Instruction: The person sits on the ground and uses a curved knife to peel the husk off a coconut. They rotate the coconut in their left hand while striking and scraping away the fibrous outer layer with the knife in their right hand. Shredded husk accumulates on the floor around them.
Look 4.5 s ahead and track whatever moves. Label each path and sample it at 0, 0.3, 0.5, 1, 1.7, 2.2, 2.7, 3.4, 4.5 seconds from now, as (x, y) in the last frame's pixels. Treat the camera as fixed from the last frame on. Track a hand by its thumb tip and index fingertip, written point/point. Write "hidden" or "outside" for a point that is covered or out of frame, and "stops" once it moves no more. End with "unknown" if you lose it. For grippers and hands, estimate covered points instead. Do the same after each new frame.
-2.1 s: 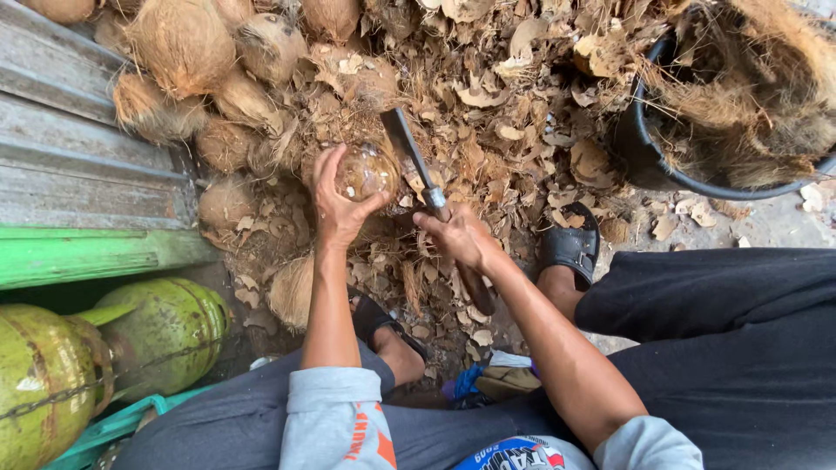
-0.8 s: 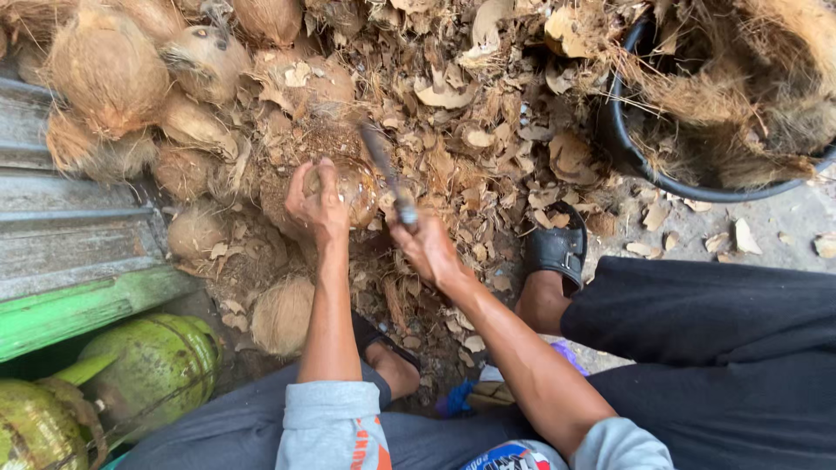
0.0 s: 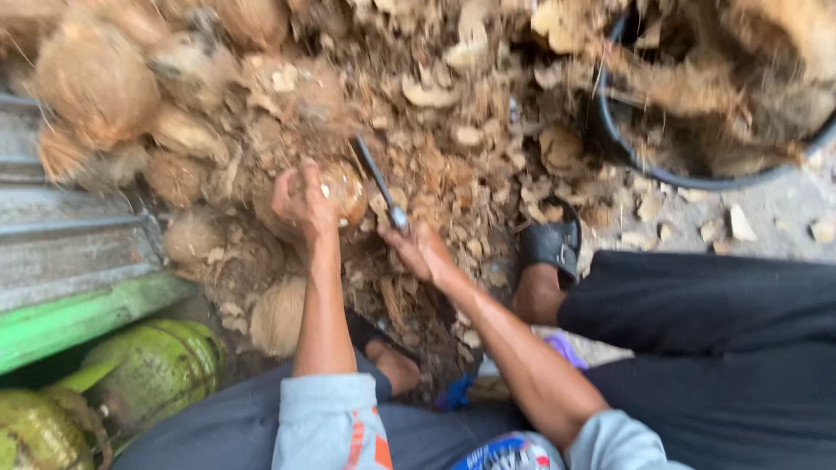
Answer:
cleaver knife with wooden handle: (397, 217) (410, 201) (404, 220) (394, 211) (407, 215) (406, 203) (414, 215) (409, 212) (395, 214)
left hand: (306, 165)/(309, 172) (308, 164)/(307, 172) (305, 161)/(304, 170) (300, 165)/(301, 177) (322, 168)/(310, 175) (328, 174)/(313, 161) (345, 190)/(328, 161) (363, 213)/(303, 156) (301, 154)/(306, 166)

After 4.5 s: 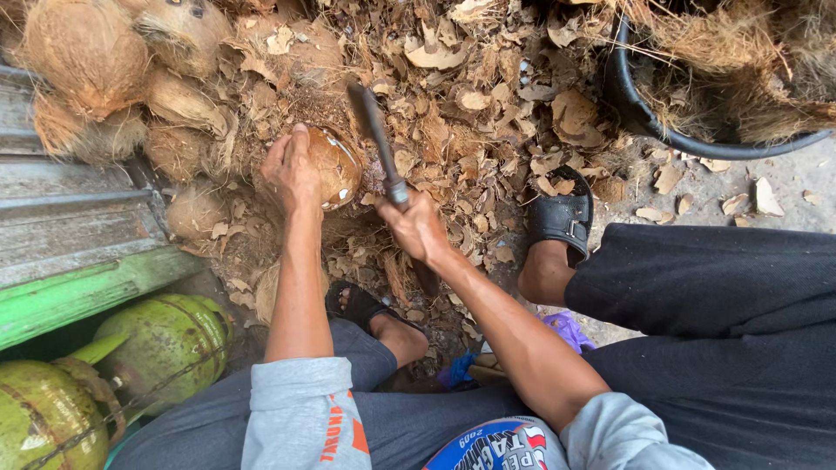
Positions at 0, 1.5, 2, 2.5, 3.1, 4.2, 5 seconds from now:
smooth brown coconut with white chips: (324, 170) (331, 158) (328, 158) (321, 149) (307, 160) (328, 158) (335, 171)
cleaver knife with wooden handle: (396, 191) (420, 154) (396, 194) (395, 187) (421, 189) (406, 180) (407, 190)
left hand: (295, 128)/(303, 140) (307, 119)/(306, 133) (351, 141)/(295, 144) (367, 158)/(293, 121) (332, 170)/(288, 123) (359, 169)/(300, 120) (322, 135)/(301, 139)
right hand: (380, 214)/(390, 221) (394, 178)/(403, 195) (381, 215)/(404, 232) (382, 210)/(399, 226) (404, 211)/(425, 219) (398, 207)/(411, 213) (396, 207)/(407, 213)

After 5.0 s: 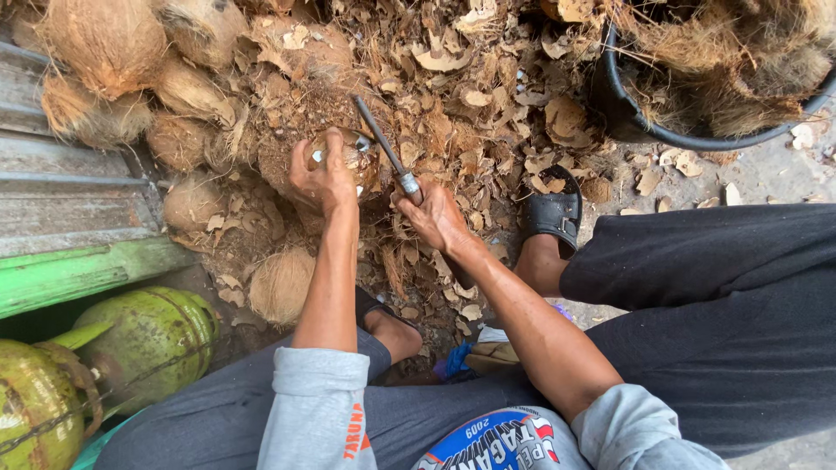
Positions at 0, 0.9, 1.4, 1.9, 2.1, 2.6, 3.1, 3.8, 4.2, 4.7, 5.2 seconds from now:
smooth brown coconut with white chips: (340, 163) (338, 158) (342, 154) (349, 159) (357, 166) (354, 169) (359, 175) (358, 166) (332, 175) (351, 184) (355, 201)
cleaver knife with wooden handle: (409, 184) (408, 188) (417, 177) (427, 178) (424, 182) (417, 189) (431, 189) (425, 173) (437, 168) (428, 161) (428, 161)
left hand: (330, 127)/(308, 130) (334, 125)/(314, 131) (332, 131)/(319, 143) (372, 154)/(329, 117) (390, 188)/(333, 121) (384, 193)/(341, 133) (386, 192)/(345, 131) (388, 198)/(346, 131) (332, 190)/(309, 142) (328, 190)/(313, 145) (345, 186)/(334, 168)
right hand: (398, 200)/(408, 205) (401, 203)/(402, 209) (408, 199)/(411, 204) (417, 191)/(422, 186) (413, 196)/(414, 193) (407, 202)/(409, 204) (414, 196)/(414, 192) (404, 193)/(413, 194) (416, 175)/(442, 151) (357, 217)/(359, 139) (374, 182)/(376, 158)

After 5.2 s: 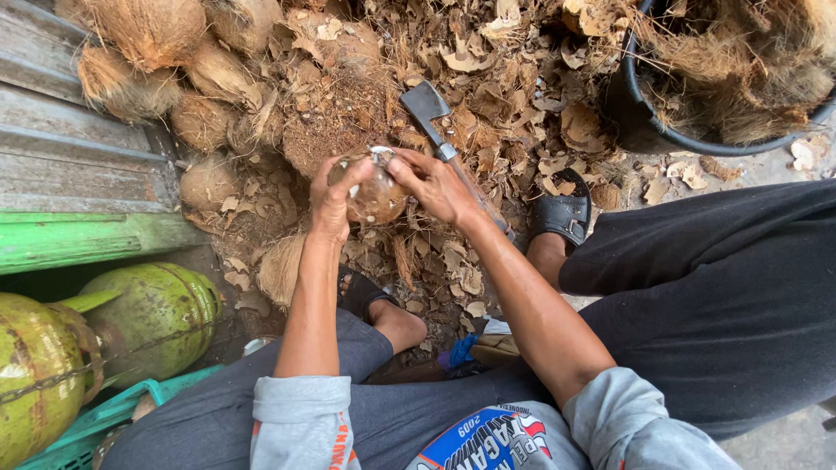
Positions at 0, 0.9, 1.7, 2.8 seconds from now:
smooth brown coconut with white chips: (371, 187) (355, 156) (362, 148) (363, 148)
cleaver knife with wooden handle: (445, 153) (444, 150) (430, 168) (430, 177)
left hand: (363, 171)/(352, 155) (371, 137)/(336, 109) (342, 107)/(348, 135) (345, 102)/(352, 125)
right hand: (392, 169)/(394, 147) (449, 181)/(459, 158) (423, 185)/(436, 192) (416, 195)/(427, 202)

